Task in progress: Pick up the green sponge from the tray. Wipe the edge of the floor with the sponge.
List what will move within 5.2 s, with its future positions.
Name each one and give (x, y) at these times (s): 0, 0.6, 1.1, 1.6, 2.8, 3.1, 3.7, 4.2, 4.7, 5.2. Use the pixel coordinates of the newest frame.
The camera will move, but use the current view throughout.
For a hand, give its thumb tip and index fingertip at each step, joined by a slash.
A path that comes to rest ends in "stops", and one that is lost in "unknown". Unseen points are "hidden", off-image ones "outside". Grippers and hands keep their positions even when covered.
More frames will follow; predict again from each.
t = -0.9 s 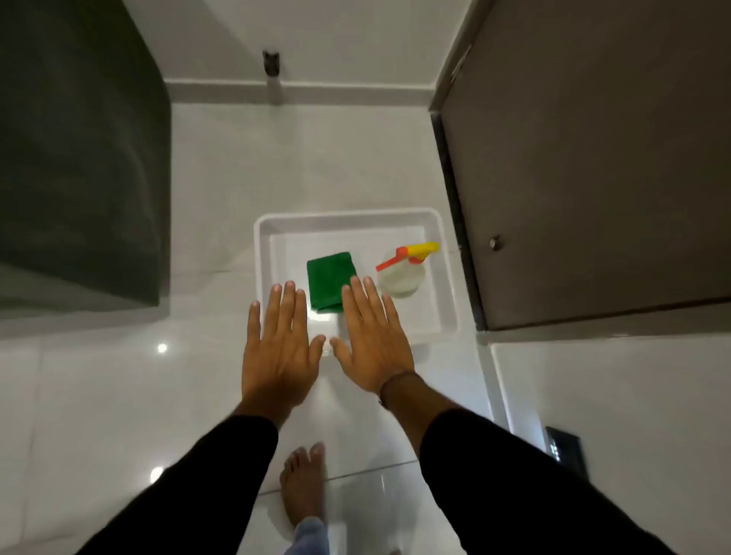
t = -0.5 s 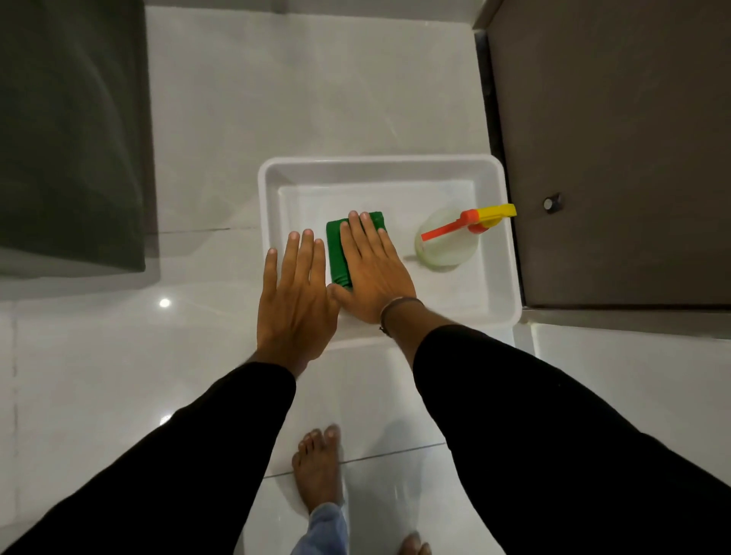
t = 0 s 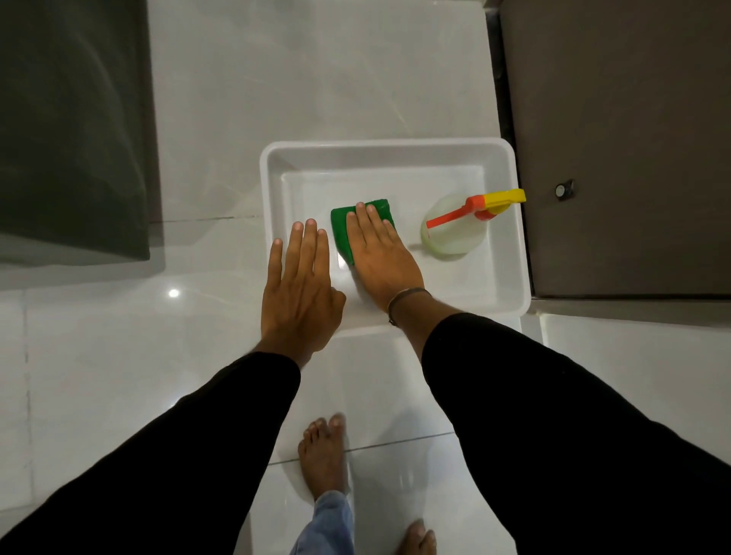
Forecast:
green sponge: (363, 232) (480, 408) (521, 439) (508, 374) (513, 386) (520, 437) (514, 391) (519, 438) (514, 389) (515, 402)
left hand: (323, 287)/(312, 233) (438, 435)/(427, 362) (493, 456)/(477, 406) (469, 386)/(462, 354) (457, 383)/(453, 354) stops
right hand: (367, 252)/(359, 211) (482, 451)/(491, 393) (518, 470)/(522, 428) (514, 391)/(506, 362) (503, 404)/(515, 378) (509, 449)/(521, 424) (504, 406)/(516, 379) (511, 457)/(523, 430) (503, 403)/(513, 376) (506, 424)/(519, 397)

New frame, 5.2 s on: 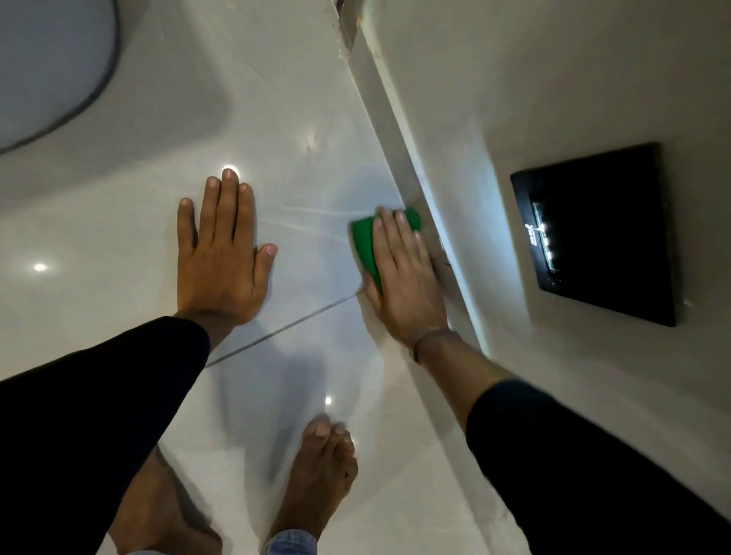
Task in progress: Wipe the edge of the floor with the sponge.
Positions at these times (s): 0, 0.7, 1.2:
green sponge: (386, 243) (438, 369) (166, 313)
left hand: (263, 243)/(233, 186) (266, 263)/(226, 195) unknown
right hand: (378, 284)/(390, 231) (435, 399)/(437, 347) (177, 433)/(82, 187)

